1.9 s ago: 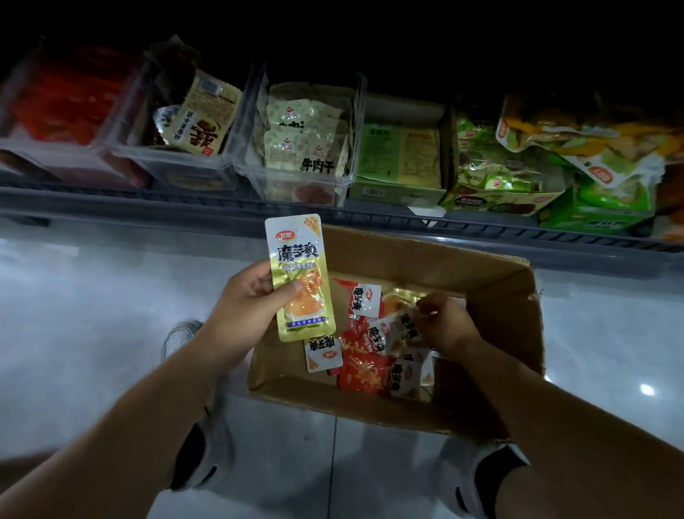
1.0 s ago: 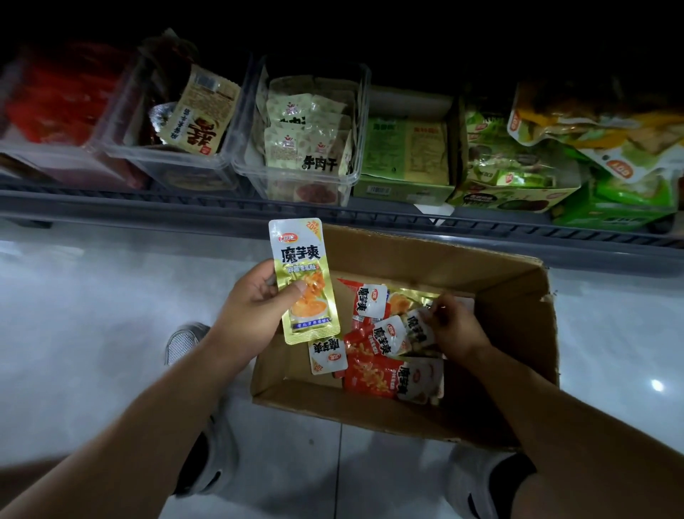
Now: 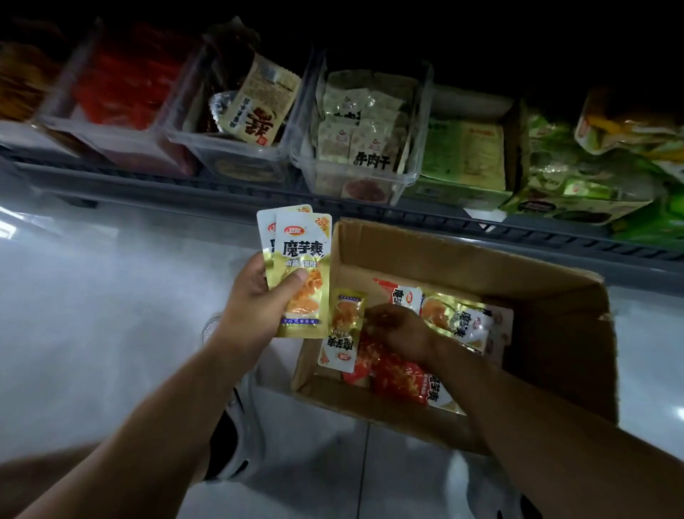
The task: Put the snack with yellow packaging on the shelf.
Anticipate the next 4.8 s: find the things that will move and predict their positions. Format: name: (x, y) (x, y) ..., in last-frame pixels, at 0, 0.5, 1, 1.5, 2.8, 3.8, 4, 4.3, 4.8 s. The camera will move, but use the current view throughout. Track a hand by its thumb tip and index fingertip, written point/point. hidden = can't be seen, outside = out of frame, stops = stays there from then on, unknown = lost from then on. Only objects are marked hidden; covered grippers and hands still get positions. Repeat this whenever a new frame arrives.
yellow snack packet: (269, 257) (272, 252) (288, 254) (372, 270) (341, 271) (364, 288) (378, 294) (353, 274) (336, 262)
yellow snack packet: (301, 274) (304, 273) (316, 275) (386, 298) hidden hidden hidden hidden hidden
yellow snack packet: (343, 331) (338, 332) (421, 320) (472, 369) (407, 282) (426, 316) (439, 318) (402, 282) (388, 258)
yellow snack packet: (455, 320) (455, 320) hidden hidden (462, 320) (449, 339) (442, 315) (413, 279) (386, 264)
left hand: (303, 275)/(302, 258) (303, 273)/(302, 256) (319, 273)/(314, 258) (396, 313)/(392, 279) (366, 291)/(370, 265) (392, 307)/(390, 276) (409, 320)/(404, 283) (379, 301)/(380, 271) (359, 284)/(362, 260)
right hand: (373, 333)/(367, 319) (357, 337)/(347, 321) (421, 298)/(421, 274) (434, 312)/(411, 293) (450, 343)/(469, 313) (481, 293)/(473, 295) (457, 270)/(467, 262) (483, 252)/(479, 262) (467, 341)/(468, 315)

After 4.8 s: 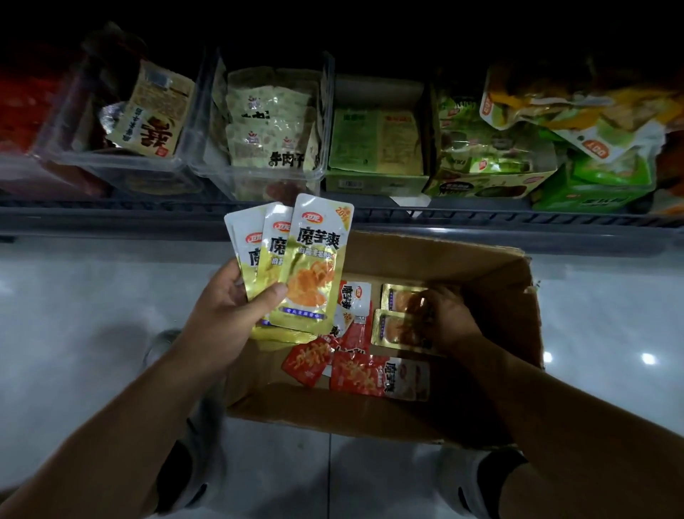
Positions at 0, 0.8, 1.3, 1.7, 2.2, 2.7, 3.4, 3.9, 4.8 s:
yellow snack packet: (253, 270) (254, 270) (256, 272) (261, 286) (290, 303) (245, 283) (246, 277) (266, 298) (397, 339)
yellow snack packet: (312, 264) (317, 266) (316, 267) (320, 277) (338, 277) (285, 259) (286, 253) (313, 274) hidden
yellow snack packet: (404, 332) (399, 332) (410, 312) (433, 360) (352, 367) (311, 284) (313, 274) (329, 353) hidden
yellow snack packet: (408, 301) (408, 301) (408, 301) (408, 301) (408, 301) (402, 305) (403, 318) (447, 324) (603, 340)
left hand: (281, 289)/(281, 263) (284, 292)/(284, 264) (287, 290)/(284, 262) (293, 306)/(287, 275) (319, 335)/(318, 292) (280, 307)/(275, 276) (280, 303)/(276, 273) (308, 326)/(302, 295) (512, 399)/(460, 276)
right hand: (415, 326)/(415, 301) (409, 340)/(416, 298) (432, 303)/(423, 293) (420, 270)/(422, 260) (351, 279)/(364, 246) (404, 319)/(404, 311) (413, 327)/(413, 316) (488, 339)/(448, 282) (531, 277)/(479, 259)

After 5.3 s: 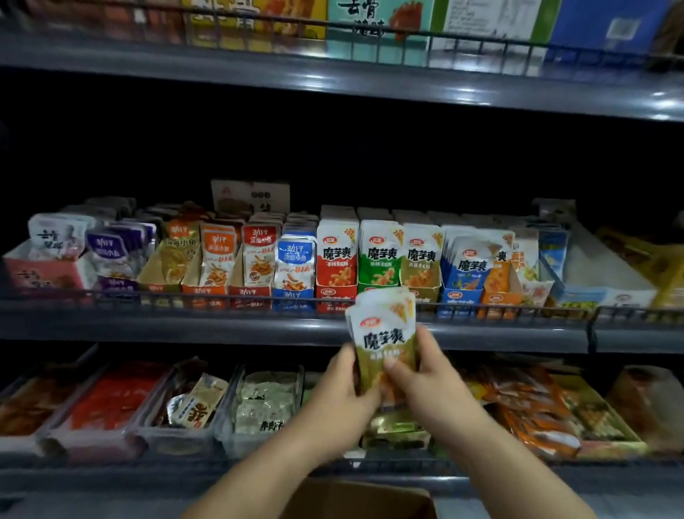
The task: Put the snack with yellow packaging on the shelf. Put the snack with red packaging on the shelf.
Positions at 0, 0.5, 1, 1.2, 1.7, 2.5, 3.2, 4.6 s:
yellow snack packet: (383, 358) (433, 238) (423, 249) (427, 247) (424, 249) (427, 248) (426, 252) hidden
yellow snack packet: (386, 356) (440, 240) (428, 249) (431, 247) (426, 249) (429, 248) (428, 255) (424, 267)
left hand: (388, 383)/(386, 350) (418, 257)/(411, 227) (410, 260)/(403, 236) (405, 268)/(401, 227) (414, 259)/(400, 233) (404, 256)/(403, 233) (408, 264)/(402, 239) (381, 330)/(382, 307)
right hand: (387, 355)/(386, 324) (435, 244)/(441, 220) (427, 254)/(434, 228) (432, 254)/(444, 222) (430, 264)/(442, 219) (432, 267)/(447, 223) (425, 277)/(445, 253) (431, 336)/(431, 306)

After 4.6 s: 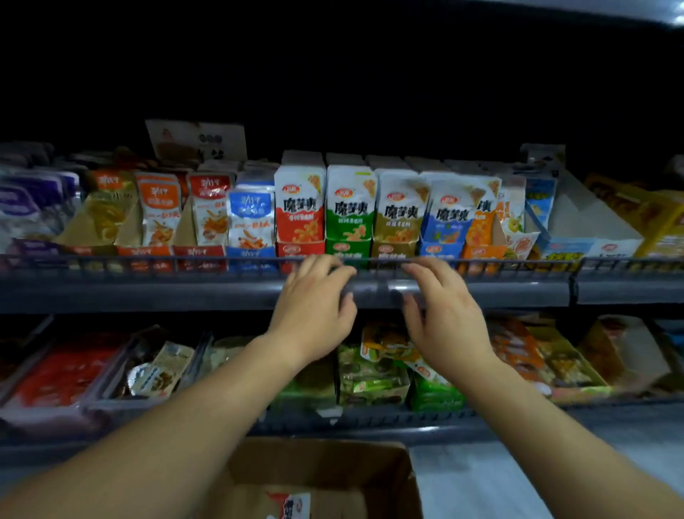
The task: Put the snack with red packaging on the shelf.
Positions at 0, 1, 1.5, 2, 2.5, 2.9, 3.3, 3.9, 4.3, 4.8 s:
red snack packet: hidden outside outside (194, 495) (194, 497) (199, 497) (201, 504) (177, 497) stops
red snack packet: hidden outside outside outside outside outside (253, 477) (207, 492) stops
red snack packet: hidden (285, 510) (285, 510) (285, 510) (285, 510) (285, 510) (285, 510) (285, 510) (293, 513) (299, 502)
left hand: (351, 291)/(354, 265) outside/(214, 485) outside/(227, 477) (207, 495)/(210, 487) (204, 497)/(204, 485) (209, 494)/(211, 484) (205, 502)/(213, 494) (205, 503)/(208, 485) (202, 497)/(205, 481) (205, 495)/(208, 481)
right hand: (406, 294)/(407, 262) outside (330, 509)/outside (296, 509)/(301, 500) outside (322, 505)/(321, 509) (281, 450)/(272, 462) (276, 495)/(275, 483) outside/(316, 512) (325, 503)/(323, 505)

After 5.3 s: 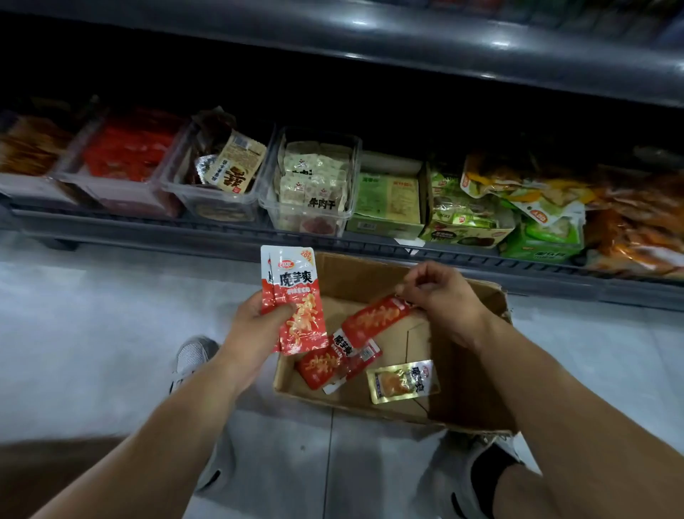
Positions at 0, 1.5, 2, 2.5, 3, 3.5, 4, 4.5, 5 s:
red snack packet: (269, 294) (264, 286) (260, 283) (263, 286) (253, 289) (256, 289) (255, 290) (274, 299) (376, 260)
red snack packet: (297, 300) (276, 275) (272, 277) hidden hidden hidden hidden hidden hidden
red snack packet: (376, 318) (301, 299) (300, 299) (303, 298) (283, 285) (281, 289) (283, 285) (302, 294) hidden
red snack packet: (327, 360) (327, 360) (331, 351) (351, 307) (307, 302) (305, 304) (306, 302) (330, 312) hidden
red snack packet: (356, 366) (356, 366) (356, 366) (356, 366) (356, 366) (354, 353) (379, 332) (400, 284) (466, 288)
left hand: (296, 305)/(299, 292) (297, 298)/(295, 280) (295, 298)/(292, 279) (302, 299)/(301, 286) (295, 309)/(291, 289) (295, 307)/(287, 288) (296, 307)/(290, 287) (326, 315)/(316, 298) (427, 275)/(395, 236)
right hand: (396, 287)/(403, 282) (364, 335)/(369, 333) (347, 329)/(355, 325) (354, 265)/(356, 266) (364, 291)/(364, 297) (365, 351)/(373, 332) (391, 313)/(392, 319) (415, 291)/(428, 268) (427, 304)/(430, 267)

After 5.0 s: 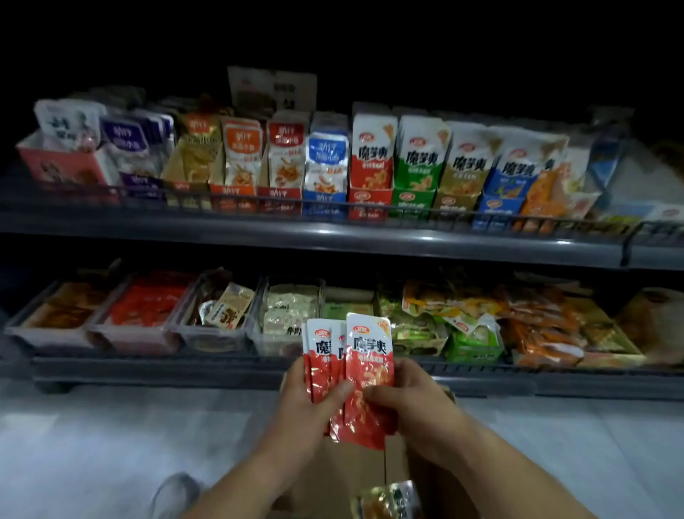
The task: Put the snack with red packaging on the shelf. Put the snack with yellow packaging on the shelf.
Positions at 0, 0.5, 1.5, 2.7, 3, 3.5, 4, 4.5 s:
red snack packet: (326, 369) (391, 271) (377, 131) (375, 151) (373, 161) hidden hidden hidden
red snack packet: (368, 379) (411, 265) (379, 125) (375, 149) (373, 160) (371, 159) (374, 162) hidden
left hand: (355, 375)/(338, 352) (391, 265)/(394, 254) (359, 200)/(367, 159) (359, 213)/(364, 190) (361, 216)/(368, 182) (361, 214)/(366, 179) (347, 259)/(348, 237) (301, 427)/(295, 402)
right hand: (361, 397)/(364, 371) (396, 286)/(397, 243) (375, 131)/(384, 112) (374, 159)/(400, 93) (376, 166)/(383, 114) (377, 164)/(382, 109) (382, 292)/(382, 276) (384, 487)/(378, 472)

